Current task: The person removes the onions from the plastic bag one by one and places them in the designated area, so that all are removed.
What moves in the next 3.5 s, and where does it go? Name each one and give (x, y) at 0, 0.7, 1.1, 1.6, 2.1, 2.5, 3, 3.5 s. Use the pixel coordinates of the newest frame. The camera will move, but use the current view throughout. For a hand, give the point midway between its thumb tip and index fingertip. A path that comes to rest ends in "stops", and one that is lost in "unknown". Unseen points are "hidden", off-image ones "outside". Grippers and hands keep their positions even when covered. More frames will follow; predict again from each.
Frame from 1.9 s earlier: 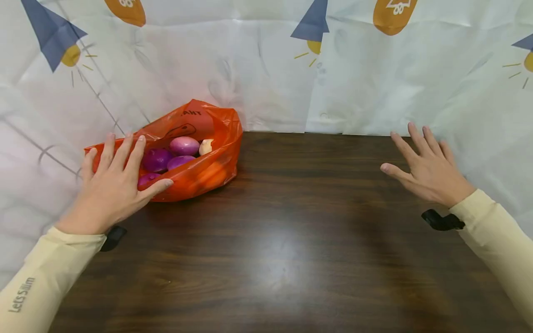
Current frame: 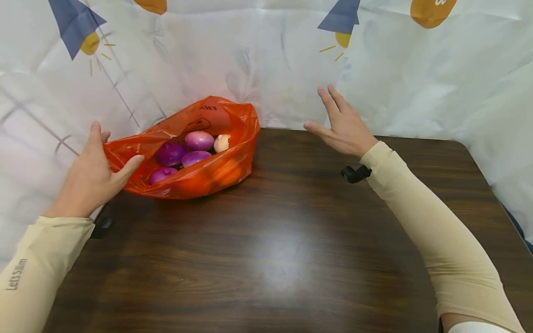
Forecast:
left hand: (108, 138) (103, 142) (102, 144) (109, 144) (110, 145) (111, 148) (111, 147) (119, 138)
right hand: (305, 104) (276, 95) (257, 101) (239, 110) (234, 115) (236, 114) (238, 111) (250, 107)

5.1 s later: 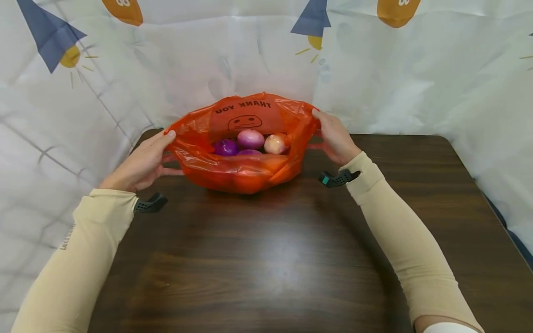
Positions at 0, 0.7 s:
red plastic bag of onions: (243, 146) (271, 150)
left hand: (172, 127) (203, 130)
right hand: (298, 109) (331, 118)

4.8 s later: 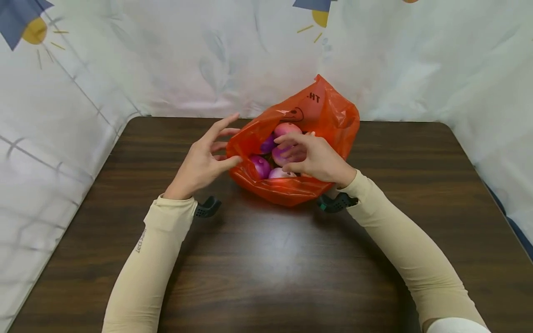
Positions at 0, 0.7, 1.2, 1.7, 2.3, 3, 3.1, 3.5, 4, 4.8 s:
pale purple onion: (281, 176) (281, 176) (282, 179) (282, 180) (283, 173) (284, 161) (285, 159) (288, 153) (313, 146) (373, 137)
right hand: (270, 156) (272, 171) (272, 176) (269, 180) (273, 172) (278, 159) (279, 157) (285, 151) (315, 144) (381, 136)

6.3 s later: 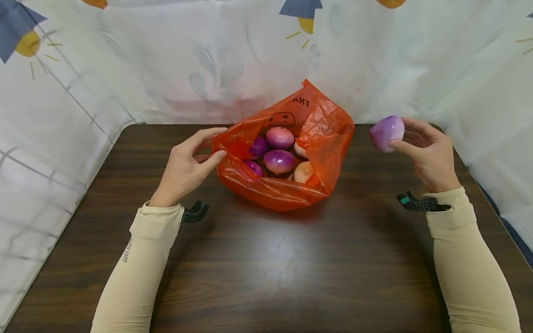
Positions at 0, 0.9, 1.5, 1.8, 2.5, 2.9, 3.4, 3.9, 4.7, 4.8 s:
pale purple onion: (387, 134) (378, 144) (370, 151) (367, 152) (362, 151) stops
right hand: (392, 131) (380, 141) (369, 147) (365, 149) (360, 146) (359, 145) (360, 145) (361, 146) (367, 142) (367, 139)

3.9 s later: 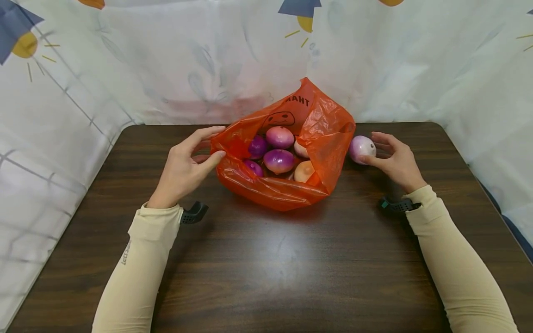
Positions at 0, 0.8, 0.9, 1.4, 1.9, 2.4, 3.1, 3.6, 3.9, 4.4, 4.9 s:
right hand: (362, 145) (368, 141) (368, 138) (361, 117) (311, 125) (279, 150) (295, 160) (297, 164) (297, 165) (299, 165) (301, 167)

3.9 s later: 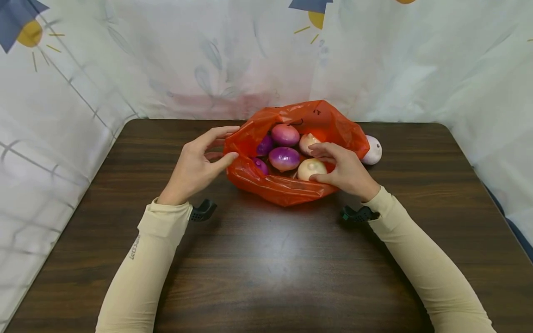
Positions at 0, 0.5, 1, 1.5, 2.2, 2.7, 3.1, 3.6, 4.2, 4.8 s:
cream-white onion: (312, 171) (312, 171) (313, 170) (314, 170) (313, 169) (315, 167) (316, 164) (319, 164) (320, 165) (328, 155)
right hand: (303, 163) (305, 164) (306, 166) (306, 167) (306, 167) (309, 165) (309, 164) (310, 163) (311, 164) (322, 155)

